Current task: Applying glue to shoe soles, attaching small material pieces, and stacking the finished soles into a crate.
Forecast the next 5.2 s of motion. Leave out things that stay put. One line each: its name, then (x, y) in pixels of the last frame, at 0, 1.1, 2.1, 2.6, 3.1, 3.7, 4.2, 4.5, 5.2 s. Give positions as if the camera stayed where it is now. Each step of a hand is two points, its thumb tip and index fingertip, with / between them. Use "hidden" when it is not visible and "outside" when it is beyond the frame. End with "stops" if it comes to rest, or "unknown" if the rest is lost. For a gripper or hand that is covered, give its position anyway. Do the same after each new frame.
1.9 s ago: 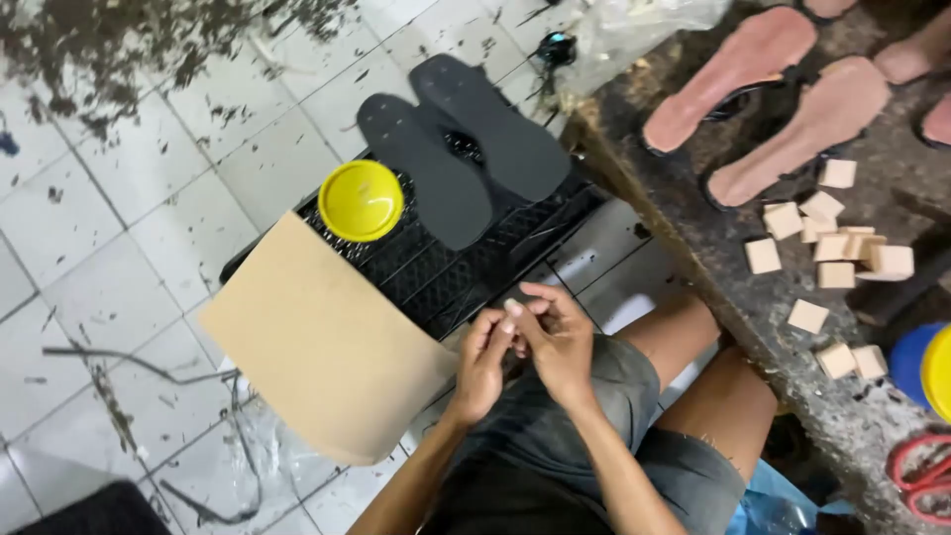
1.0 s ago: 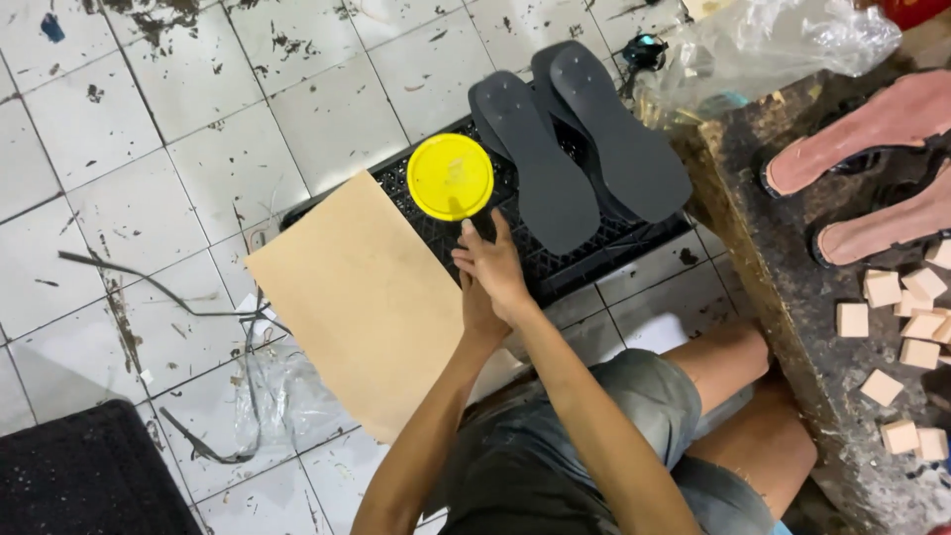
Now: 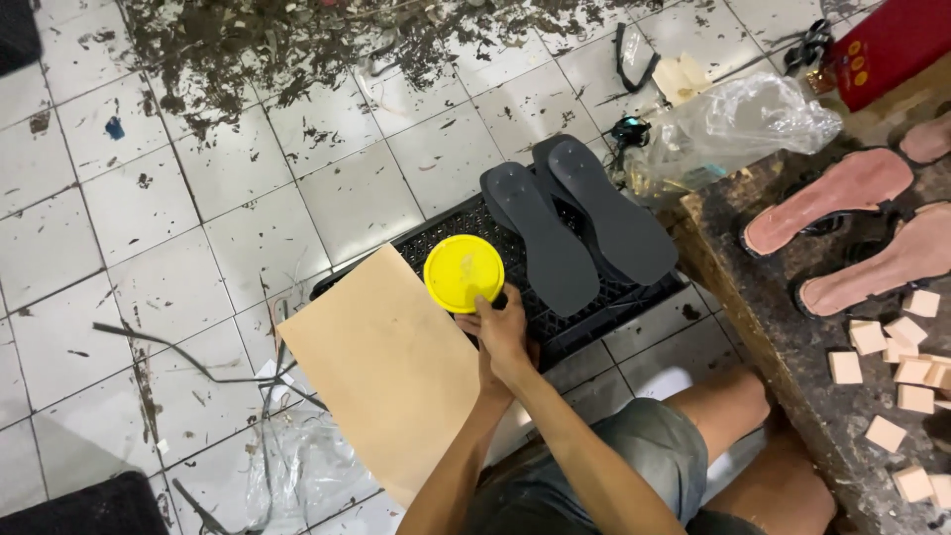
blue glue tub: (465, 278) (818, 488) outside outside outside outside outside outside outside
yellow plastic lid: (464, 273) (782, 469) outside outside outside outside outside outside outside
left hand: (443, 282)/(439, 272) (740, 424)/(748, 410) outside outside outside outside outside outside outside
right hand: (480, 294)/(499, 282) outside/(865, 520) outside outside outside outside outside outside outside

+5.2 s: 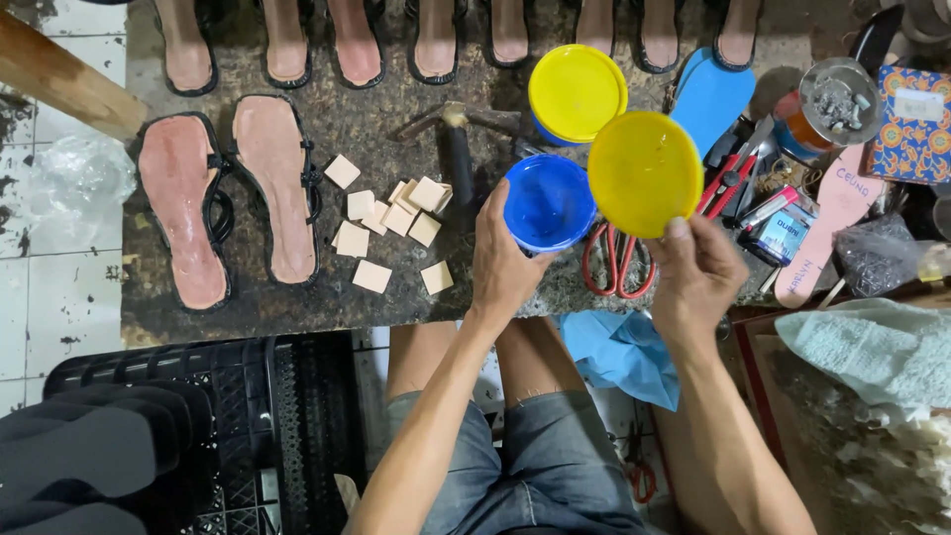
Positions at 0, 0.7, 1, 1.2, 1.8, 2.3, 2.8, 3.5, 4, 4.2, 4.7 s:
yellow plastic lid: (645, 174) (571, 209) (553, 236) (559, 253) (562, 268) (559, 251) (471, 146) (536, 188) (493, 143) (491, 151) (526, 182)
left hand: (563, 244)/(502, 179) (485, 204)/(523, 188) (492, 228)/(510, 213) (508, 239)/(523, 218) (522, 242)/(533, 224) (519, 223)/(527, 212) (426, 176)/(431, 155) (497, 214)/(502, 192) (469, 183)/(469, 164) (468, 190)/(468, 172) (519, 219)/(514, 210)
right hand: (677, 225)/(682, 205) (641, 227)/(628, 219) (581, 274)/(622, 195) (534, 323)/(573, 216) (538, 344)/(546, 237) (588, 324)/(538, 290) (545, 260)/(560, 203) (539, 283)/(557, 194) (549, 271)/(568, 214) (559, 276)/(570, 253) (528, 291)/(552, 213)

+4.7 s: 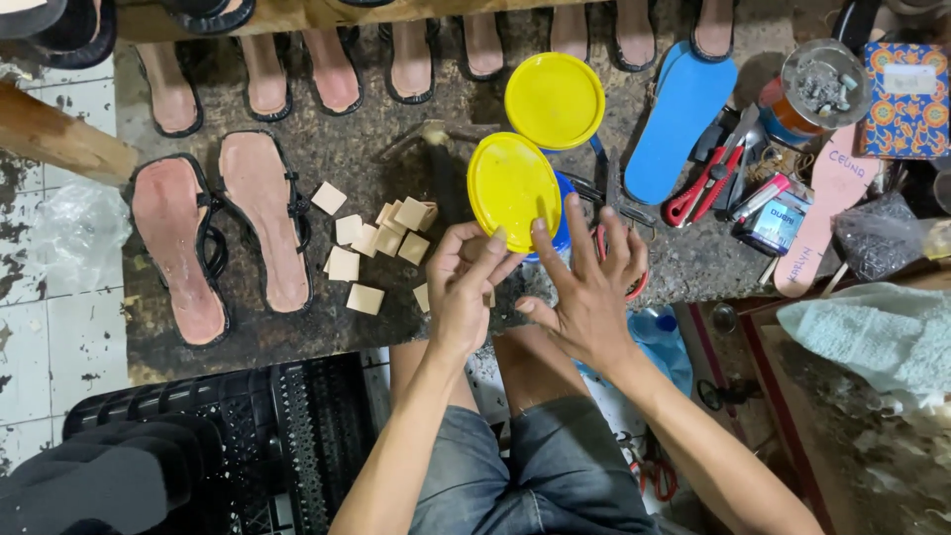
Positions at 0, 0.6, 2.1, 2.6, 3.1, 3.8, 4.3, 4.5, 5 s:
yellow plastic lid: (514, 192) (463, 178) (644, 193) stops
left hand: (499, 236)/(494, 226) (435, 225)/(434, 209) (510, 367)/(515, 390) (486, 404)/(501, 401) (513, 470)/(535, 449) (510, 430)/(521, 384) (411, 471)/(426, 452) (439, 451)/(445, 436) outside
right hand: (514, 307)/(532, 227) (544, 289)/(561, 252) (555, 353)/(584, 297) (501, 428)/(506, 373) (536, 464)/(555, 389) (507, 473)/(532, 402) (501, 441)/(553, 392) (445, 476)/(489, 403) outside/(279, 504)

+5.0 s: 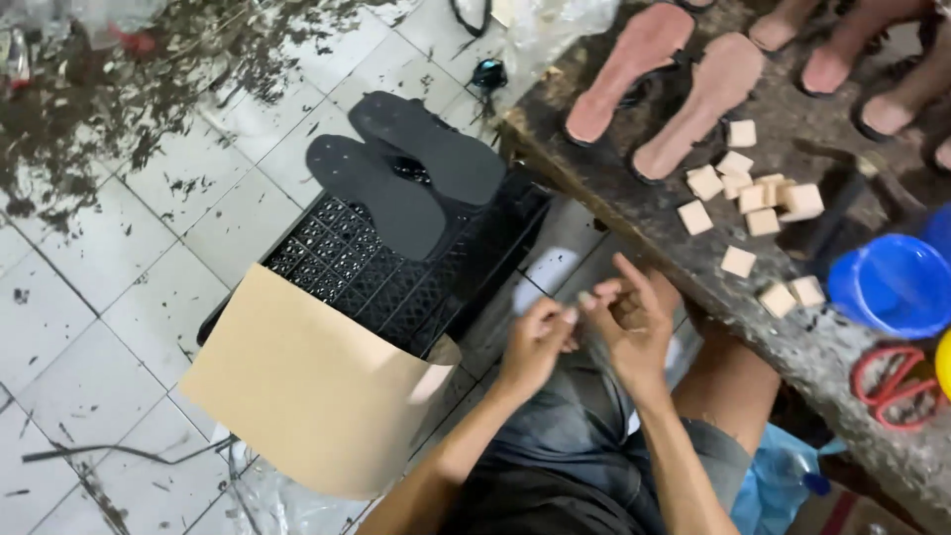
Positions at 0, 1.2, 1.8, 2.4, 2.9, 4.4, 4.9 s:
stack of black soles: (379, 198) (380, 244) (661, 409) (721, 422) (746, 412) outside outside
black shoe sole: (374, 195) (371, 248) (622, 452) (657, 480) (657, 469) (763, 386) (785, 392)
left hand: (571, 315)/(571, 316) (395, 230)/(412, 238) (644, 467)/(655, 452) (759, 406)/(753, 359) (759, 417)/(753, 365) (815, 299)/(874, 350) (825, 366)/(846, 350)
right hand: (588, 301)/(625, 253) (443, 305)/(478, 233) (765, 494)/(855, 398) (732, 473)/(811, 411) (731, 488)/(780, 440) outside (915, 454)/outside

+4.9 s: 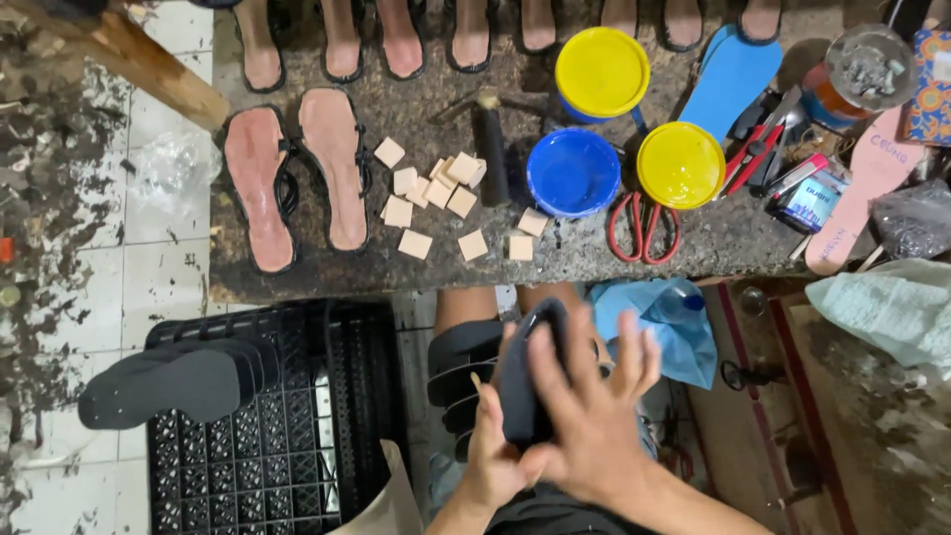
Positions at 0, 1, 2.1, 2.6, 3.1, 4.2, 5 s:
black shoe sole: (528, 379) (534, 395) (530, 396) (536, 411) (492, 358) (530, 390) (536, 364)
left hand: (483, 395)/(513, 338) (475, 380)/(525, 326) (505, 426)/(524, 332) (461, 436)/(541, 351) (473, 373)/(487, 327) (468, 444)/(528, 338) (438, 424)/(524, 340)
right hand: (530, 471)/(539, 337) (532, 457)/(511, 359) (567, 359)/(604, 275) (544, 466)/(521, 354) (539, 222)/(559, 163) (551, 459)/(524, 327) (547, 447)/(535, 317)

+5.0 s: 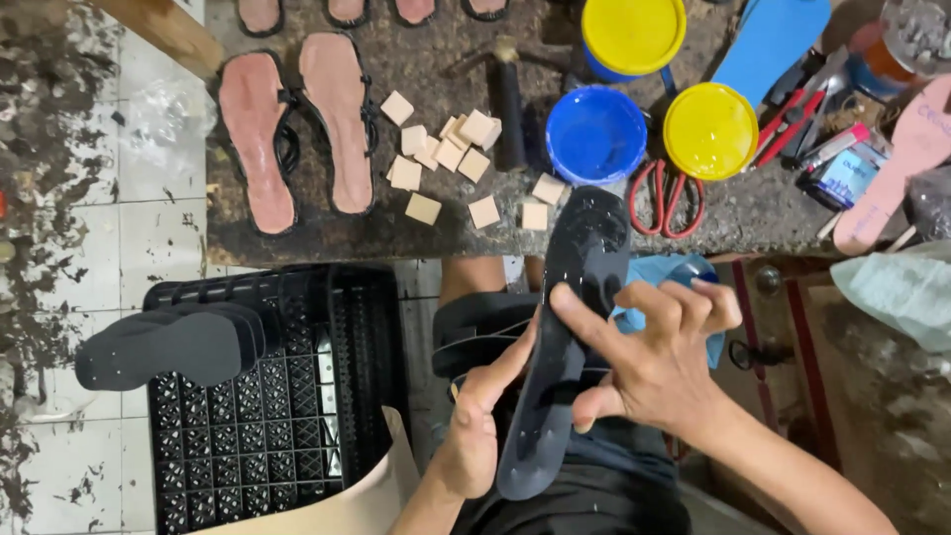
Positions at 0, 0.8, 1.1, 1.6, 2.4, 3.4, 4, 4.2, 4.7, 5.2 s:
black shoe sole: (565, 342) (559, 300) (558, 292) (561, 293) (486, 318) (524, 417) (513, 415) (505, 414) (517, 418) (494, 406)
left hand: (459, 406)/(548, 315) (415, 370)/(528, 300) (413, 363)/(529, 290) (407, 334)/(539, 278) (406, 363)/(435, 319) (495, 325)/(529, 281) (484, 320)/(527, 280) (479, 313)/(524, 276) (507, 334)/(523, 291) (460, 296)/(503, 274)
right hand: (569, 429)/(560, 290) (555, 484)/(535, 342) (555, 503)/(531, 372) (554, 508)/(514, 402) (571, 201)/(584, 140) (548, 433)/(529, 323) (572, 399)/(559, 287) (544, 458)/(521, 350) (541, 437)/(506, 330) (537, 420)/(532, 319)

